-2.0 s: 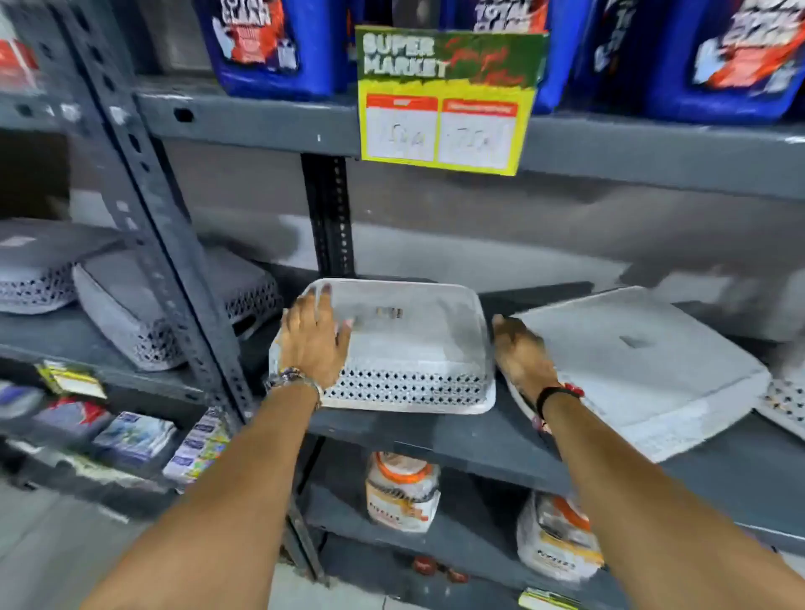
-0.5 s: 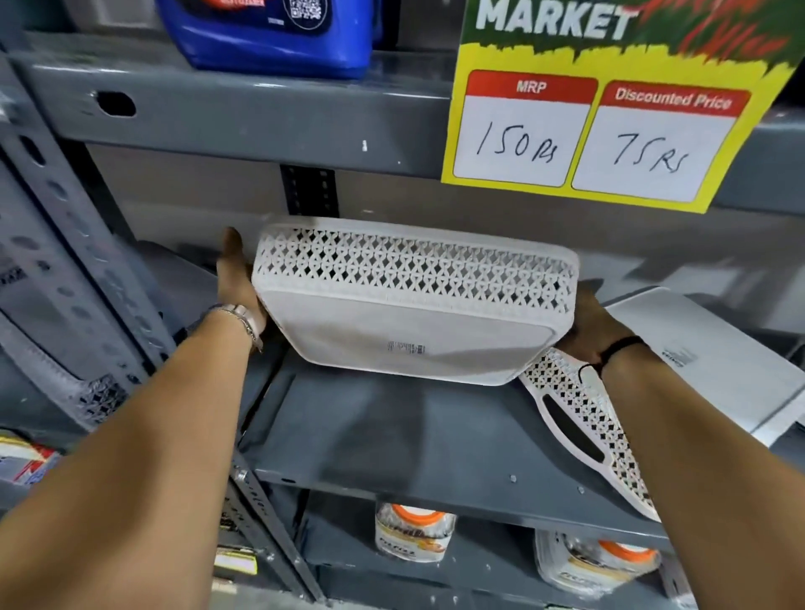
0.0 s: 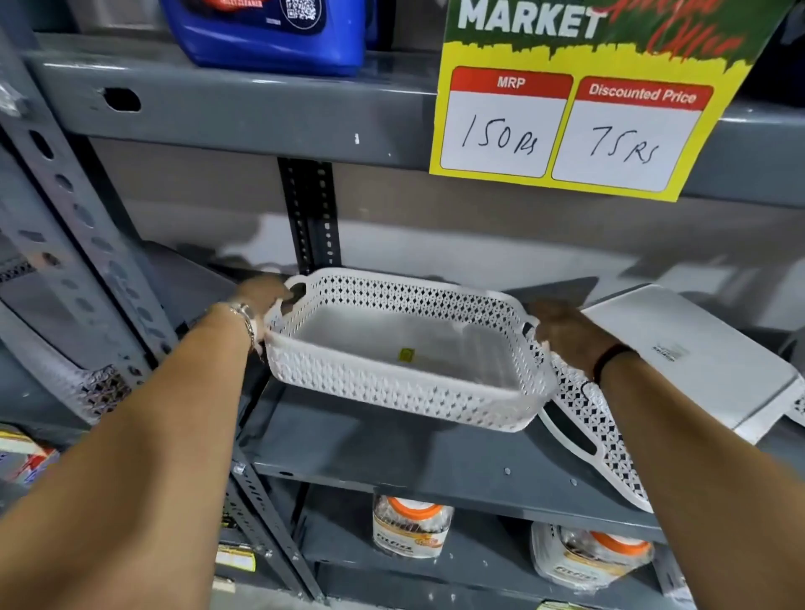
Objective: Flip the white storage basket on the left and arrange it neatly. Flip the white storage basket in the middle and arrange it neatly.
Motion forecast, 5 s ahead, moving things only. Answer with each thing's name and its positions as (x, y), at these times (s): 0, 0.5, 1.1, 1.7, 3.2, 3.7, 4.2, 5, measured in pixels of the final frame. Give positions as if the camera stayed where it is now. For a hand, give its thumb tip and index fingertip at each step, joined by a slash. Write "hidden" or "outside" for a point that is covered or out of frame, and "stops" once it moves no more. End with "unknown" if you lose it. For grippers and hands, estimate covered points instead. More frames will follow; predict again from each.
white perforated storage basket: (407, 350) (396, 368) (399, 382) stops
white perforated storage basket: (673, 377) (673, 377) (673, 377) (673, 377) (715, 321) (728, 367) (686, 398) (697, 422)
left hand: (292, 296)/(293, 293) (275, 334)/(272, 332) (285, 347)/(244, 327) (432, 299)/(405, 279) (540, 249)/(529, 269) (573, 297)/(595, 307) (595, 339)/(564, 349) (577, 358)/(558, 369)
right hand: (530, 339)/(515, 328) (524, 341)/(513, 325) (532, 349)/(522, 341) (654, 293)/(660, 302) outside outside outside/(791, 378) outside

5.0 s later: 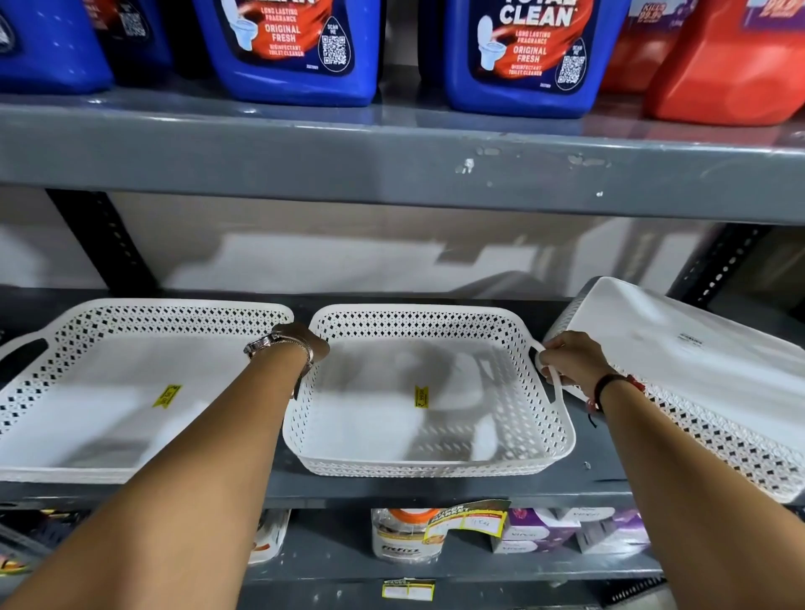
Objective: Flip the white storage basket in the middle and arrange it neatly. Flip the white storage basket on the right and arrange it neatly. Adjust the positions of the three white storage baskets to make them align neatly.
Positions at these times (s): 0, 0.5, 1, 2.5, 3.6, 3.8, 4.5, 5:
white perforated storage basket: (692, 375) (692, 375) (618, 381) (676, 380) (632, 391) (637, 389) (667, 390) (667, 390)
left hand: (315, 346)/(307, 358) (463, 313)/(445, 317) (617, 298)/(562, 291) (598, 318)/(620, 323) (599, 354)/(556, 338) (599, 333)/(575, 320) (305, 375)/(240, 338) (299, 389)/(290, 357)
right hand: (548, 361)/(542, 367) (702, 338)/(703, 354) (794, 361)/(798, 394) outside outside/(799, 392) (804, 384)/outside (529, 345)/(553, 342) (535, 392)/(542, 383)

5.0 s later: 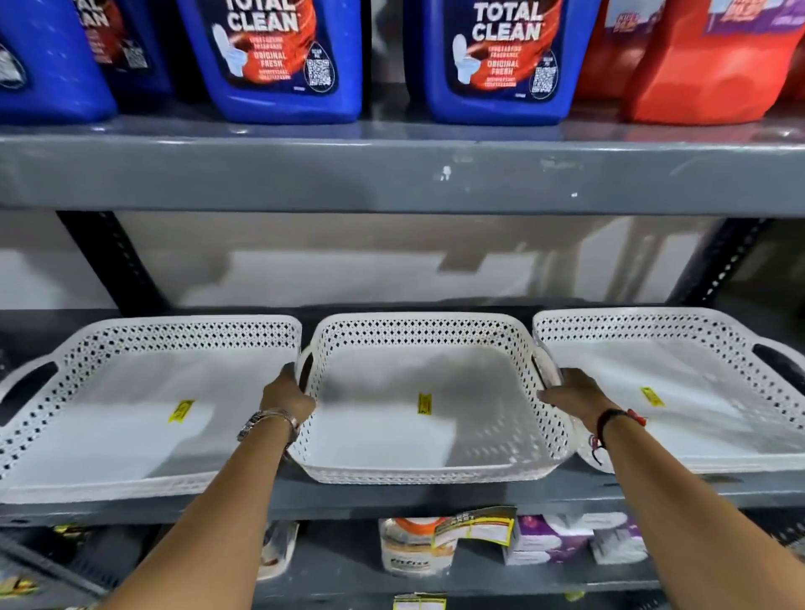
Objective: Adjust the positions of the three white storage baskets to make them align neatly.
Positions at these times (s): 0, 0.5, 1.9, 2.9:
left hand: (302, 400)/(294, 368) (308, 397)/(297, 380) (300, 413)/(293, 401) (301, 415)/(293, 402)

